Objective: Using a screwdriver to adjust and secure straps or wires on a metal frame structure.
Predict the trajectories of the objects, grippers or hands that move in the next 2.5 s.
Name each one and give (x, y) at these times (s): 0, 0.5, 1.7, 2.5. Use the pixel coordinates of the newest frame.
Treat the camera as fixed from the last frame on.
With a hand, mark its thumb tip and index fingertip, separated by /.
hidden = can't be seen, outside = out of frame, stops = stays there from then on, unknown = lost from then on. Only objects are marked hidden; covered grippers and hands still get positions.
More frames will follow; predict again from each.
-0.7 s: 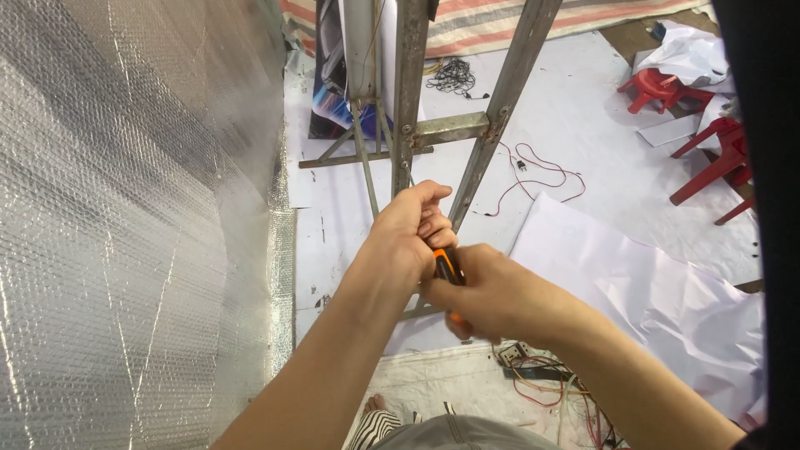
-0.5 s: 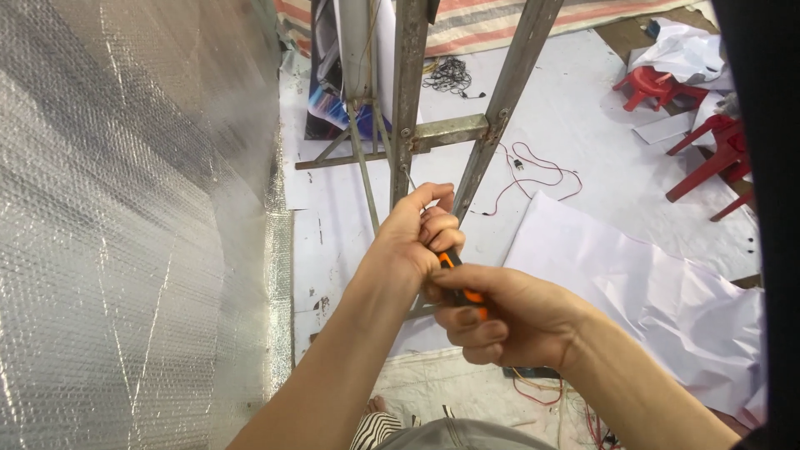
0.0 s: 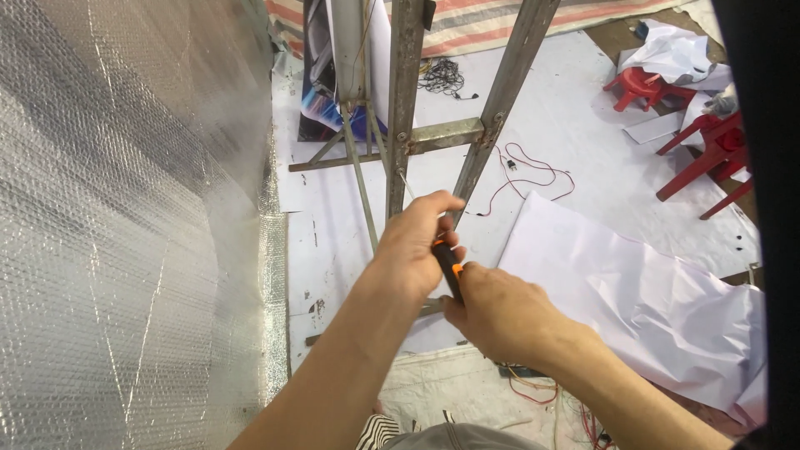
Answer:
left hand: (460, 201)/(450, 212) (453, 201)/(437, 211) (462, 183)/(448, 200) (457, 203)/(444, 206)
right hand: (449, 303)/(470, 308) (423, 300)/(442, 327) (437, 272)/(435, 303) (430, 298)/(451, 320)

